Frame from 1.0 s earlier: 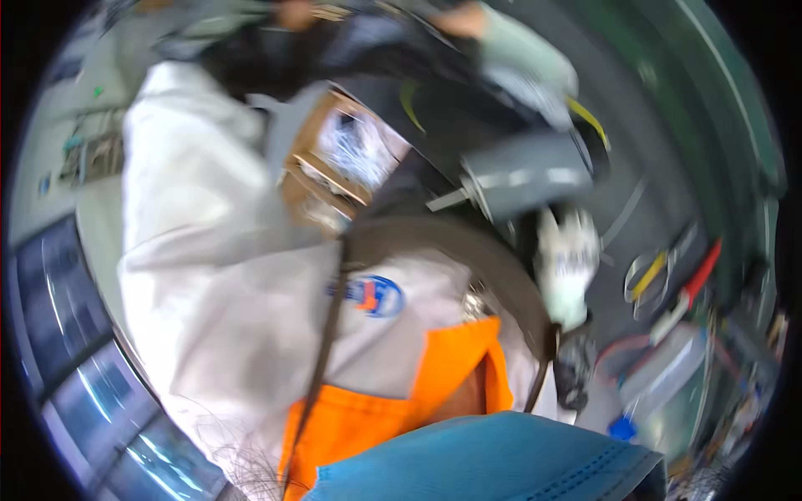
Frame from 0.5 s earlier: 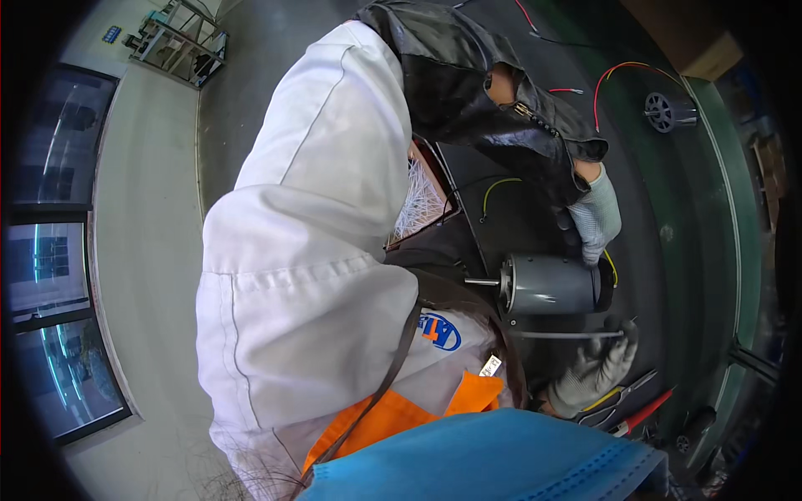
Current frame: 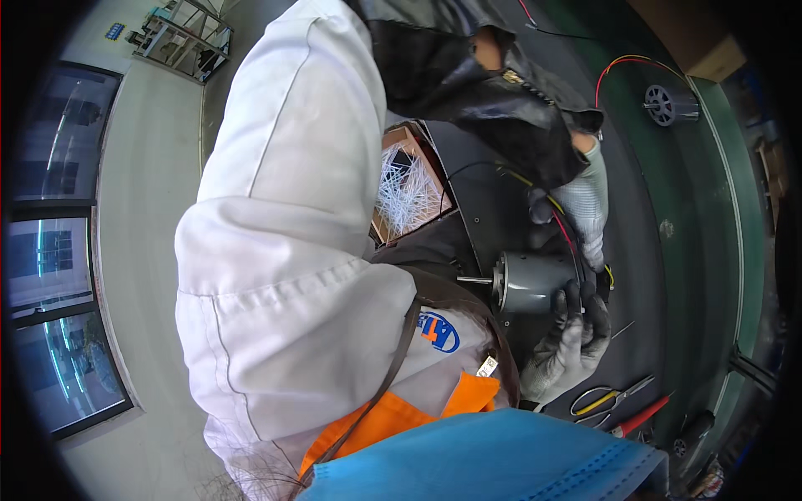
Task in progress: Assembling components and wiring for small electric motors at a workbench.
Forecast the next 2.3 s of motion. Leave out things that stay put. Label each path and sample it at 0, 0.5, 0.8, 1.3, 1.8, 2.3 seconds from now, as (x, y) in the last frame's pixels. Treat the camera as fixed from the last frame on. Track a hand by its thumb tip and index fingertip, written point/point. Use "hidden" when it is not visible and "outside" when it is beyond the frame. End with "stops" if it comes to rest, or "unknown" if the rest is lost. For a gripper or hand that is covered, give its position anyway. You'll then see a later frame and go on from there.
grey electric motor with lead wires: (541, 283) (535, 282) (548, 288) (536, 294) (536, 299) (534, 313)
white zip tie: (578, 271) (582, 273) (568, 288) (596, 286) (614, 292) (609, 307)
left hand: (575, 261)/(575, 250) (587, 247)/(579, 250) (589, 248)/(556, 262) (606, 268)/(596, 265) (600, 278)/(605, 271) (605, 304)/(616, 290)
right hand: (584, 320)/(594, 301) (590, 305)/(605, 297) (558, 307)/(573, 307) (616, 307)/(628, 302) (631, 306)/(647, 292) (624, 312)/(630, 298)

